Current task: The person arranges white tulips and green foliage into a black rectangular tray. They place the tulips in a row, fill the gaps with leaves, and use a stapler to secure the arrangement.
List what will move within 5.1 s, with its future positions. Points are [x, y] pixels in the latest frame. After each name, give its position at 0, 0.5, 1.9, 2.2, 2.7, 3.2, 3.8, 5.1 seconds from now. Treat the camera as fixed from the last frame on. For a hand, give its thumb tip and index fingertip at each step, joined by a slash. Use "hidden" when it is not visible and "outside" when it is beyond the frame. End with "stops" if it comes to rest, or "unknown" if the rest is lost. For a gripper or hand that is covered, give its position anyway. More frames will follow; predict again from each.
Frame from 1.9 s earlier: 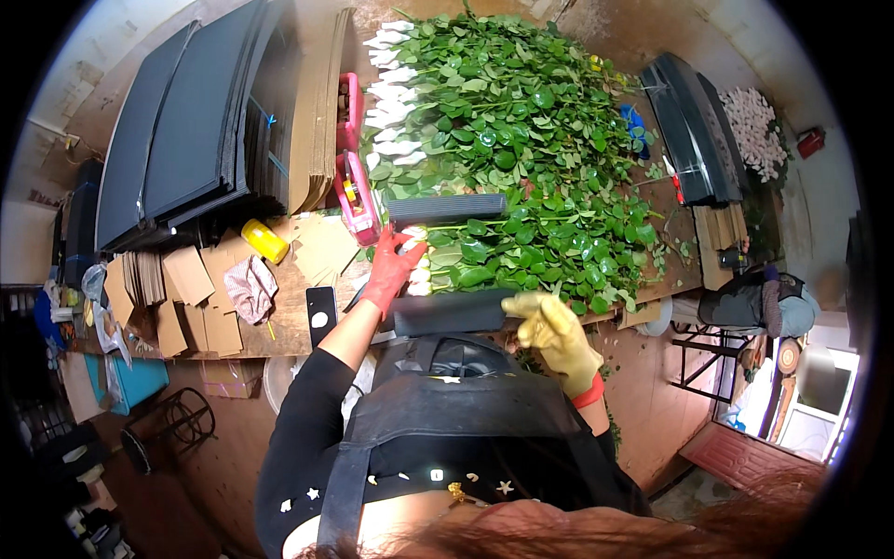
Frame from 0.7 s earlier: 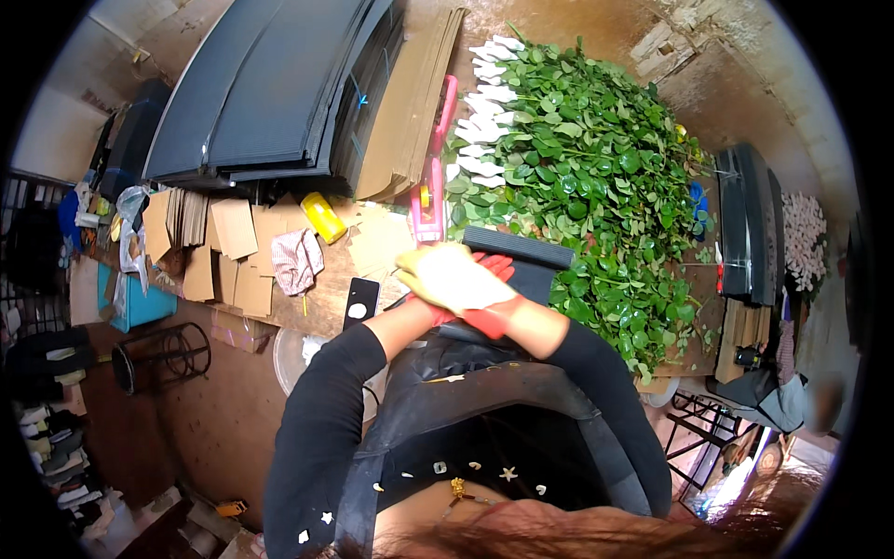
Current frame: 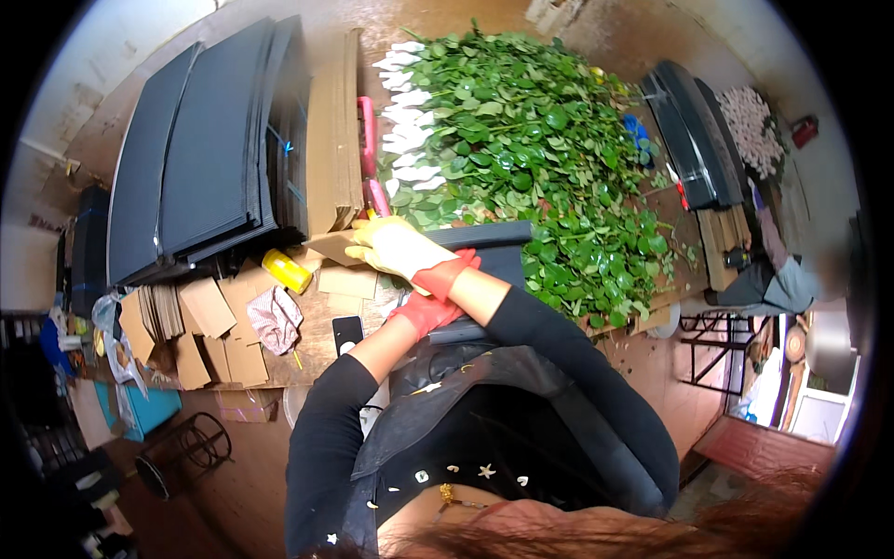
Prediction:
small brown cardboard piece: [338, 247] [455, 285] [439, 284] stops
white flower with leafy stem: hidden hidden [498, 229] [559, 300] [529, 312] [529, 312] hidden hidden
white flower with leafy stem: hidden hidden hidden hidden [522, 116] [513, 170] [540, 289] hidden
left hand: [445, 265]/[466, 250] [459, 296]/[469, 273] [446, 312]/[444, 292] [452, 324]/[449, 281] [452, 326]/[455, 309] [450, 329]/[451, 305] [451, 332]/[455, 295] [449, 315]/[450, 277]
right hand: [351, 250]/[360, 243] [468, 280]/[475, 292] [514, 241]/[510, 237] [554, 304]/[553, 300] [517, 127]/[521, 113] [548, 180]/[534, 168] [588, 275]/[574, 258] [554, 268]/[537, 260]

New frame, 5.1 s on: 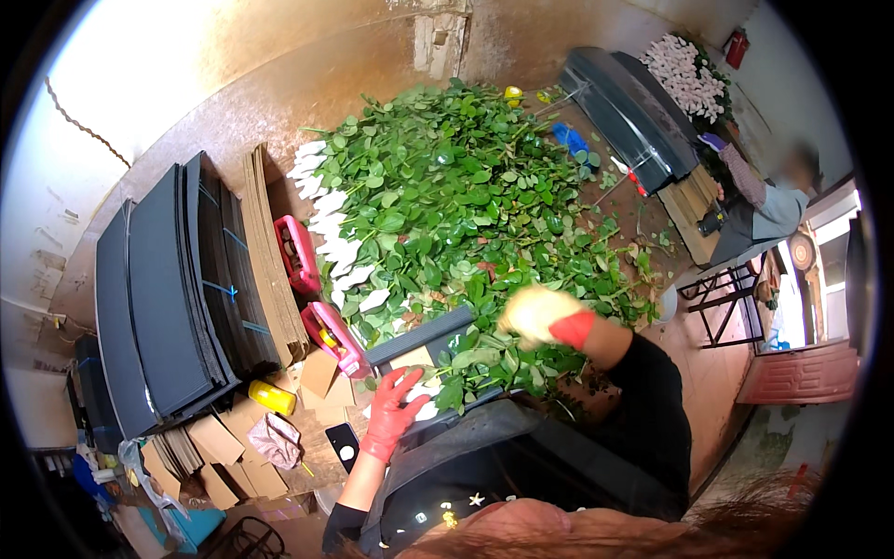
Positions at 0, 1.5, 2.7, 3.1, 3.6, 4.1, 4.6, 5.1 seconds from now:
bunch of leafy white flowers: hidden hidden [443, 166] [455, 265] [465, 269] hidden hidden hidden
bunch of leafy white flowers: hidden hidden hidden hidden [446, 179] [460, 214] [476, 288] hidden
left hand: [427, 402]/[417, 369] [425, 386]/[400, 355] [429, 390]/[422, 359] [425, 387]/[419, 359] [418, 379]/[414, 361] [416, 371]/[407, 355] stops
right hand: [517, 330]/[499, 326] [534, 328]/[523, 327] [434, 155]/[437, 153] [462, 275]/[461, 271] [448, 187]/[430, 165] [468, 209]/[465, 200] [496, 302]/[481, 286] [464, 221]/[463, 219]

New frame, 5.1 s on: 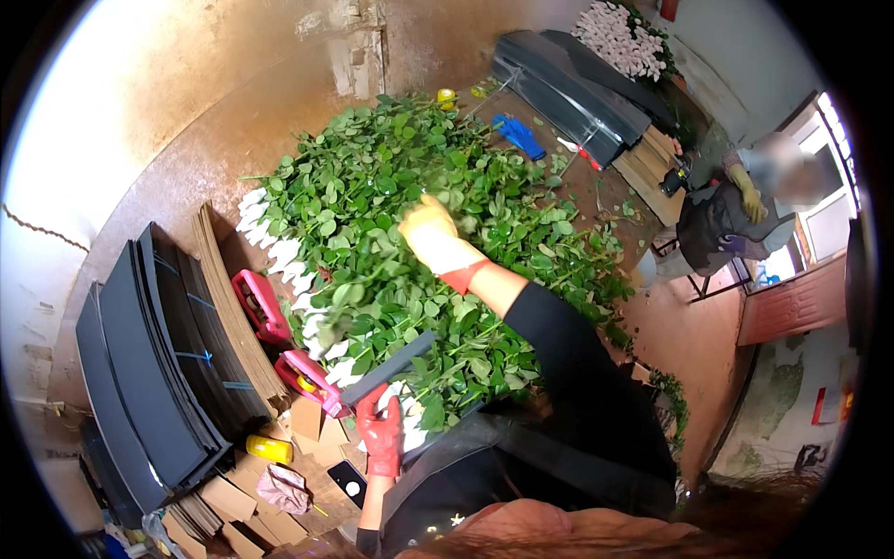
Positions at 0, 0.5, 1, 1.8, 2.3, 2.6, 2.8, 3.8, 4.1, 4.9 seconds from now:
white flower with leafy stem: [408, 231] [417, 223] [487, 337] [474, 333] [463, 335] [467, 337] [469, 338] [463, 338] [466, 342] [452, 346]
white flower bud sleeves: hidden hidden hidden hidden [400, 414] [400, 414] [400, 414] [389, 417] [374, 421] [394, 424]
left hand: [392, 402]/[382, 390] [393, 397]/[391, 383] [397, 393]/[382, 377] [393, 388]/[383, 380] [358, 415]/[350, 407] [378, 397]/[372, 392] [378, 403]/[372, 402] [391, 405]/[388, 407] [368, 414]/[372, 415] [388, 419]/[392, 424]
right hand: [412, 242]/[410, 239] [465, 212]/[433, 208] [523, 310]/[498, 290] [412, 369]/[422, 358] [410, 369]/[421, 355] [408, 370]/[417, 355] [409, 370]/[418, 356] [417, 381]/[418, 357] [413, 378]/[417, 359] [424, 393]/[428, 386]

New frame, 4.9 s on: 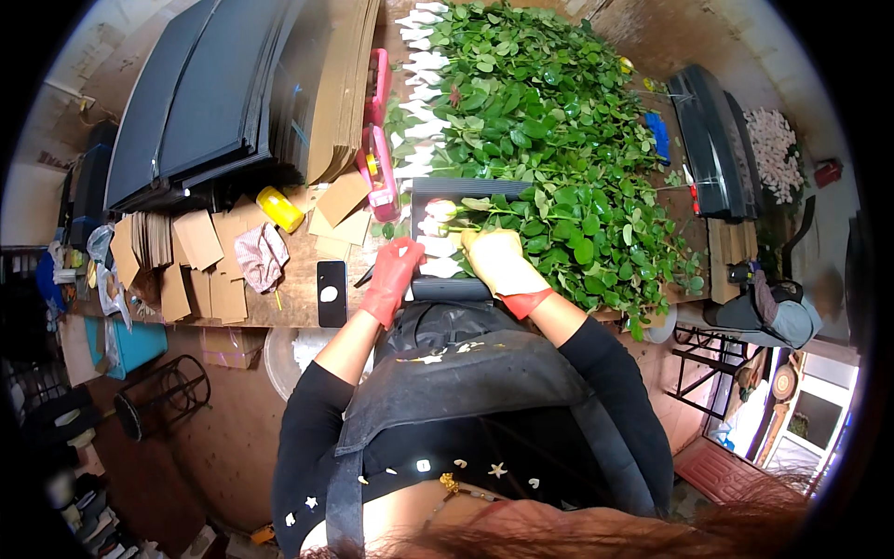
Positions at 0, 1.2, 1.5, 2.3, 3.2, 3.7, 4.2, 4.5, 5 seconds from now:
black stapler: [366, 275] [366, 275] [385, 254] hidden [373, 271] stops
white flower bud sleeves: [425, 252] [332, 301] hidden hidden hidden hidden hidden hidden hidden
left hand: [419, 246]/[418, 254] [343, 306]/[338, 308] [394, 278]/[390, 252] [439, 273]/[427, 217] [449, 259]/[421, 216] [450, 252]/[440, 230] [449, 247]/[436, 223] [450, 245]/[423, 213] [447, 227]/[430, 213]
right hand: [467, 248]/[473, 244] [472, 272]/[481, 264] [467, 268]/[472, 266] [464, 268]/[461, 266] [460, 252]/[467, 247] [462, 244]/[464, 245] [457, 223]/[467, 221] [460, 226]/[468, 226] [467, 225]/[462, 217]

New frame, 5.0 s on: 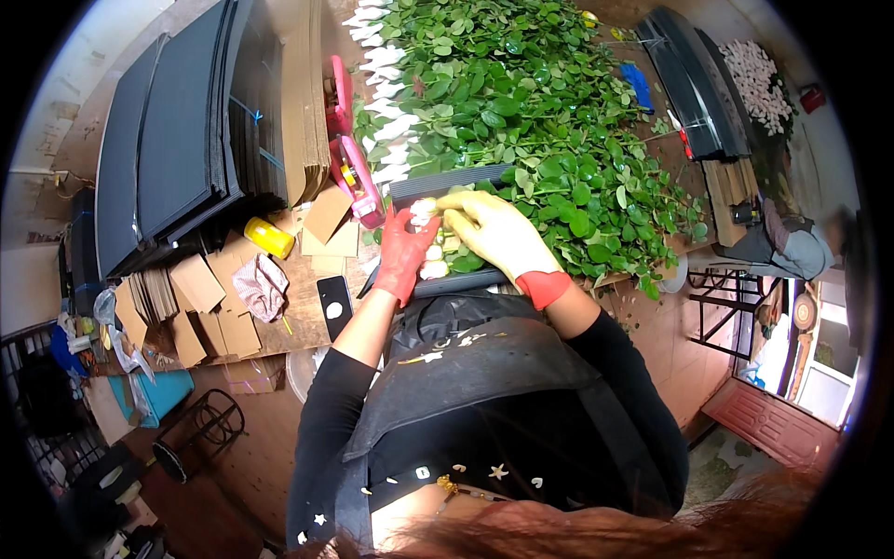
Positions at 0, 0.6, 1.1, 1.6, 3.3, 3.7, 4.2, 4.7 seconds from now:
small brown cardboard piece: [327, 214] [327, 214] [319, 221] [445, 221] [442, 210] [442, 210] hidden hidden
black stapler: [369, 282] [369, 282] [369, 282] [369, 282] [369, 282] [376, 276] [383, 269] [389, 263]
left hand: [438, 221]/[419, 209] [438, 225]/[423, 222] [430, 210]/[426, 192] [448, 214]/[432, 202] [437, 209]/[433, 203] [450, 257]/[464, 232] [445, 255]/[451, 241] [394, 292]/[370, 260]
right hand: [457, 218]/[450, 210] [453, 219]/[434, 203] [330, 219]/[333, 215] [457, 219]/[461, 225] [460, 218]/[462, 204] [446, 177]/[437, 147] [451, 217]/[452, 214] [465, 239]/[448, 209]

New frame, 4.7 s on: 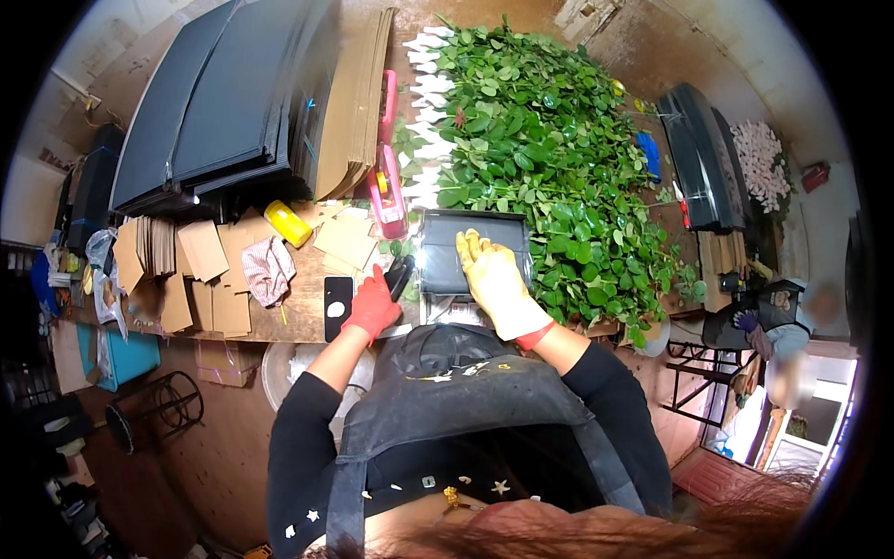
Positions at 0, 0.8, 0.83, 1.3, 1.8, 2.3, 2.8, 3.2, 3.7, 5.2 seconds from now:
black corrugated wrapping sheet: [472, 253] [471, 253] [470, 252] [463, 256] [462, 254] [468, 250] [469, 253] [490, 250] stops
black stapler: [398, 277] [414, 251] [413, 253] [420, 296] [413, 243] [428, 252] [448, 264] [468, 277] [553, 240] [379, 257]
left hand: [395, 306]/[378, 271] [394, 273]/[394, 252] [394, 273]/[396, 252] [397, 286]/[409, 264] [399, 259]/[399, 256] [417, 209]/[416, 201] [388, 214]/[392, 207] [472, 314]/[443, 234] [470, 283]/[494, 220] [400, 276]/[381, 243]
right hand: [478, 265]/[467, 235] [477, 264]/[468, 233] [477, 263]/[468, 232] [487, 256]/[474, 229] [485, 255]/[472, 229] [487, 257]/[474, 230] [476, 264]/[468, 235] [447, 319]/[462, 239] [535, 262]/[546, 238] [479, 263]/[472, 238]

